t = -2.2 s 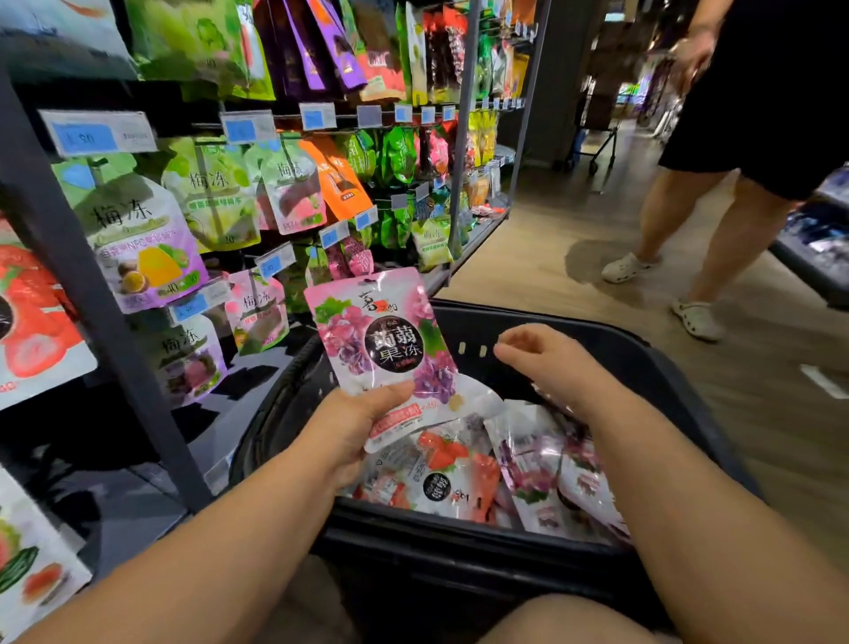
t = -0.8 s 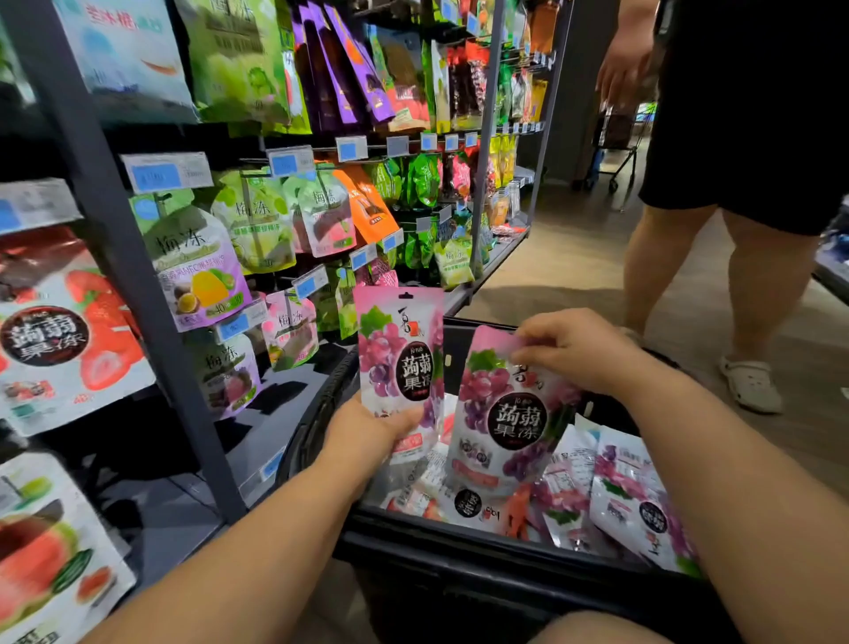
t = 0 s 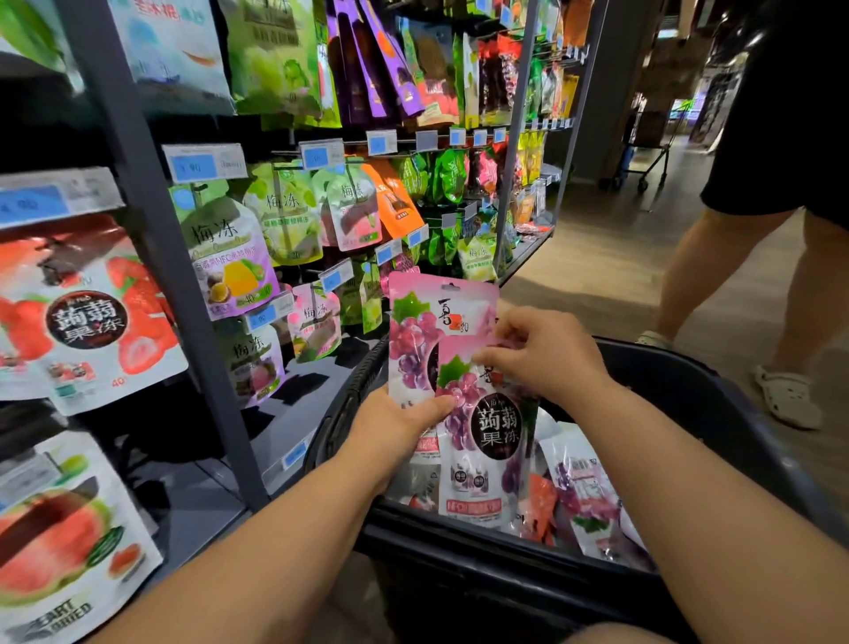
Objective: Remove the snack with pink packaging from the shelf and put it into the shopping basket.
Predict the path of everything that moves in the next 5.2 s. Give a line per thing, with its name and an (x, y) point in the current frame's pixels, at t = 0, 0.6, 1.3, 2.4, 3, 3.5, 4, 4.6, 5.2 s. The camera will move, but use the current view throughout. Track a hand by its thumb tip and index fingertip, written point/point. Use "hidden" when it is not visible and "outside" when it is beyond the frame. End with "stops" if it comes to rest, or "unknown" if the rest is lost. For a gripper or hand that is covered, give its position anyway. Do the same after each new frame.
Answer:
pink grape jelly pouch: (427, 348) (263, 289) outside hidden hidden hidden hidden hidden hidden
pink grape jelly pouch: (484, 432) (362, 357) outside outside outside outside hidden hidden hidden
left hand: (458, 401)/(446, 391) (327, 327)/(320, 318) outside outside unknown
right hand: (468, 354)/(494, 348) (384, 419)/(374, 391) (34, 373)/(93, 318) outside outside outside outside unknown

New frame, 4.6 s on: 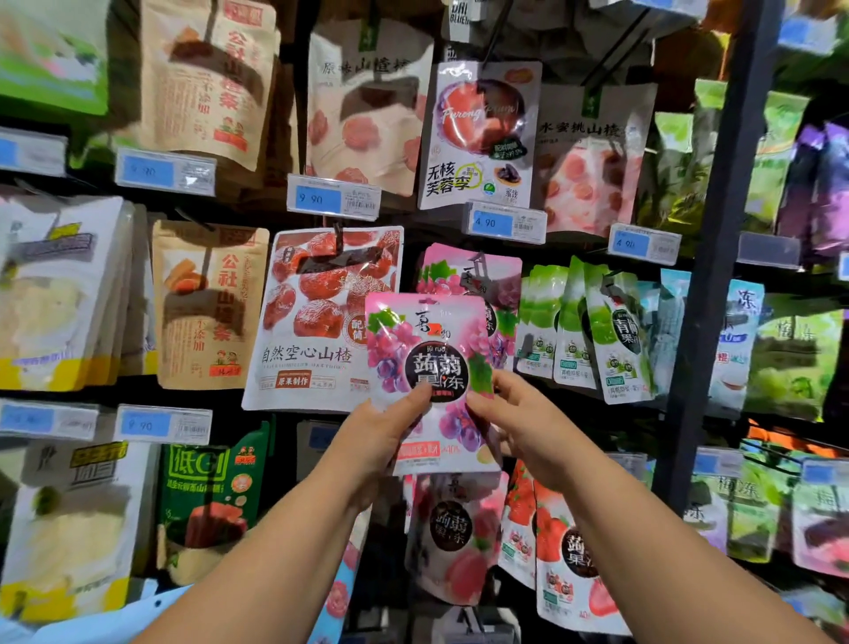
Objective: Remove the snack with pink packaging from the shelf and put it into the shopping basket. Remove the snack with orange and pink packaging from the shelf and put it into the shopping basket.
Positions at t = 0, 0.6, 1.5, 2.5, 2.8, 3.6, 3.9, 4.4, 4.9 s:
pink grape jelly pouch: (432, 382) (485, 318) (474, 311) (471, 309) (472, 310) hidden hidden hidden hidden
left hand: (439, 391)/(441, 399) (501, 316)/(452, 316) (481, 320)/(456, 282) (475, 351)/(452, 318) (495, 397)/(473, 359) outside outside outside outside
right hand: (460, 397)/(458, 389) (490, 362)/(510, 330) (499, 332)/(504, 303) (495, 357)/(509, 325) (521, 387)/(533, 355) outside outside outside outside

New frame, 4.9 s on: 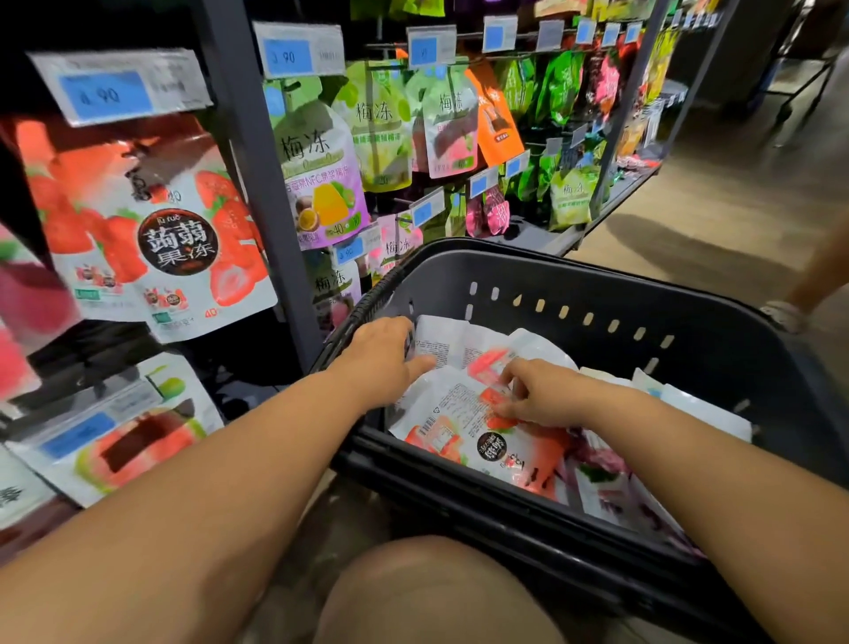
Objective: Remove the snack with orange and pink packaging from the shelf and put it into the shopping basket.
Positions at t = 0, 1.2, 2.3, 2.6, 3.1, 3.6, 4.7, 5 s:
orange strawberry jelly pouch: (478, 434) (494, 341) (463, 337) (469, 344) (461, 327) (457, 326) (441, 311) (444, 313)
pink grape jelly pouch: (608, 485) (608, 485) (608, 485) (613, 465) (581, 408) (517, 401) (469, 435) (469, 435)
left hand: (434, 357)/(407, 337) (440, 395)/(431, 354) (435, 340)/(410, 371) (437, 344)/(424, 373) (432, 331)/(414, 363) (430, 332)/(410, 363) (412, 317)/(386, 352) (414, 318)/(389, 355)
right hand: (492, 408)/(501, 385) (512, 327)/(513, 320) (526, 323)/(530, 330) (570, 417)/(580, 388) (570, 353)/(595, 361) (534, 358)/(564, 352) (515, 493)/(482, 402) (507, 474)/(484, 404)

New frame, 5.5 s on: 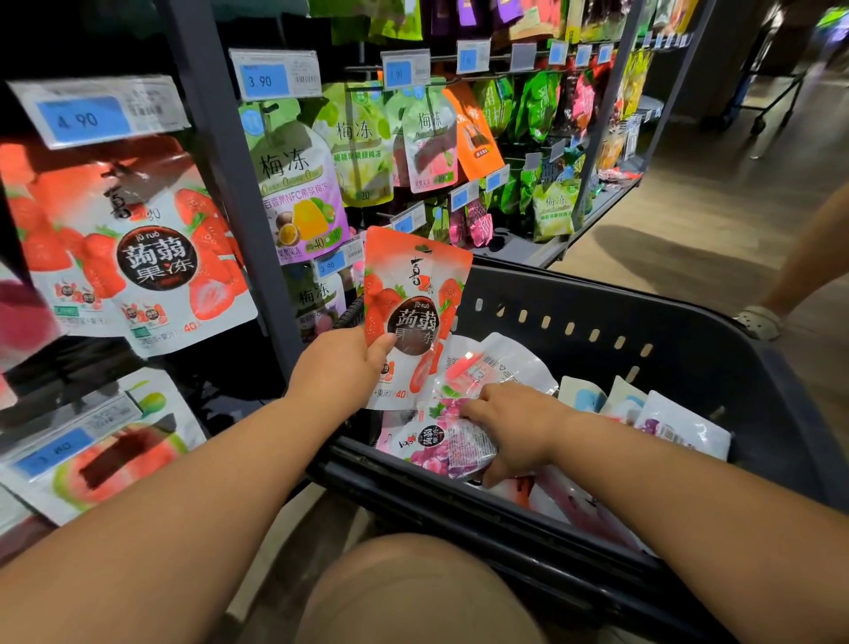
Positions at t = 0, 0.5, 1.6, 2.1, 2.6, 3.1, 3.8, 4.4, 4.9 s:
orange strawberry jelly pouch: (411, 319) (391, 300) (306, 287) (94, 295) (23, 222) outside (62, 277) (113, 271) (152, 255)
pink grape jelly pouch: (442, 436) (458, 399) (422, 270) (187, 281) outside outside outside outside outside
left hand: (390, 326)/(372, 364) (376, 314)/(362, 357) (299, 302)/(321, 324) (113, 293)/(169, 316) (33, 391)/(35, 388) outside/(20, 359) (25, 391)/(27, 345) outside outside
right hand: (480, 485)/(461, 413) (501, 400)/(477, 373) (479, 304)/(449, 296) (259, 288)/(281, 300) outside/(92, 338) outside/(81, 291) (41, 359)/(124, 311) (143, 294)/(135, 316) (187, 264)/(186, 275)

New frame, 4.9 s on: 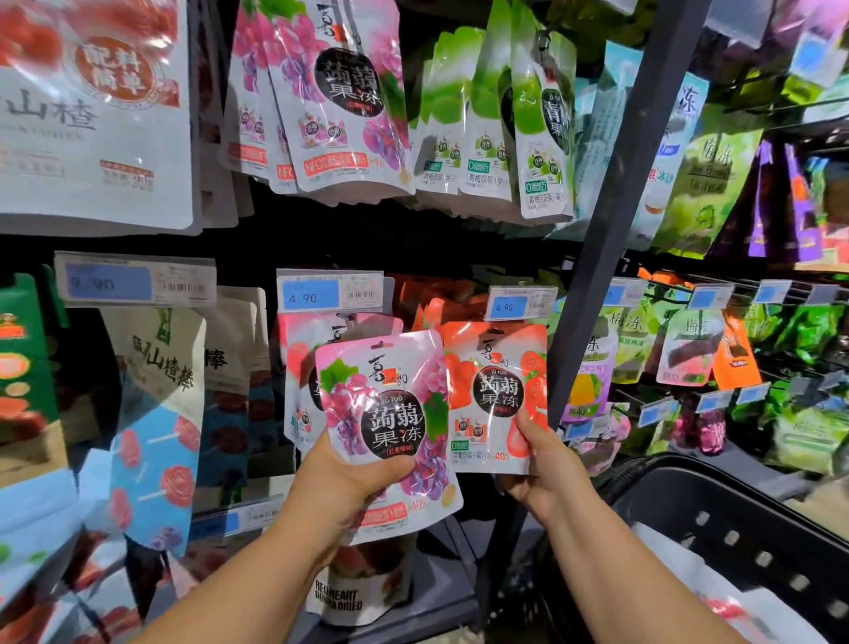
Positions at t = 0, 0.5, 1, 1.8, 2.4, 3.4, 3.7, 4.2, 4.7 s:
orange strawberry jelly pouch: (494, 396) (496, 397) (487, 392) (495, 393) (476, 383) stops
pink grape jelly pouch: (390, 433) (385, 430) (385, 432) (405, 443) (412, 403) (356, 55) (348, 41) (338, 58) (335, 75)
left hand: (410, 472)/(392, 428) (414, 467)/(389, 427) (414, 471)/(385, 429) (435, 484)/(404, 431) (428, 437)/(411, 399) (342, 70)/outside (330, 54)/outside (330, 54)/outside (336, 105)/(294, 49)
right hand: (512, 409)/(500, 413) (515, 408)/(497, 411) (497, 403)/(486, 415) (505, 416)/(504, 422) (422, 424)/(428, 403) (378, 103)/(402, 100) (370, 91)/(389, 85) (362, 92)/(409, 79) (365, 99)/(418, 55)

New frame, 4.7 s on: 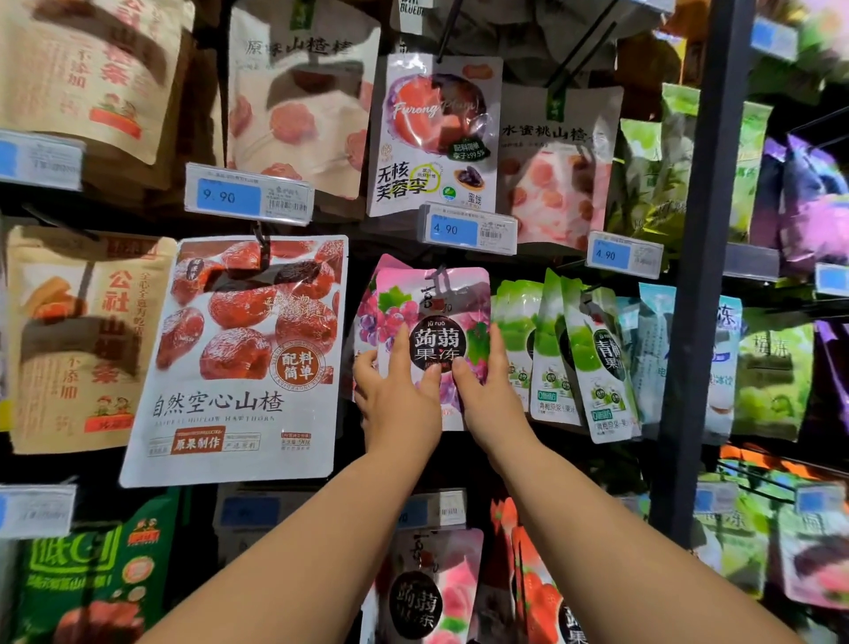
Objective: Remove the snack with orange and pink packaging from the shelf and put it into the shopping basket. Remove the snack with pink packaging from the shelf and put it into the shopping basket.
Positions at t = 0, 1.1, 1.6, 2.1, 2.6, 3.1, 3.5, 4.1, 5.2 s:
pink grape jelly pouch: (435, 345) (467, 392) hidden hidden hidden hidden hidden hidden hidden
left hand: (434, 362)/(404, 323) outside outside outside outside outside outside outside outside
right hand: (455, 355)/(493, 317) outside outside outside outside outside outside outside outside

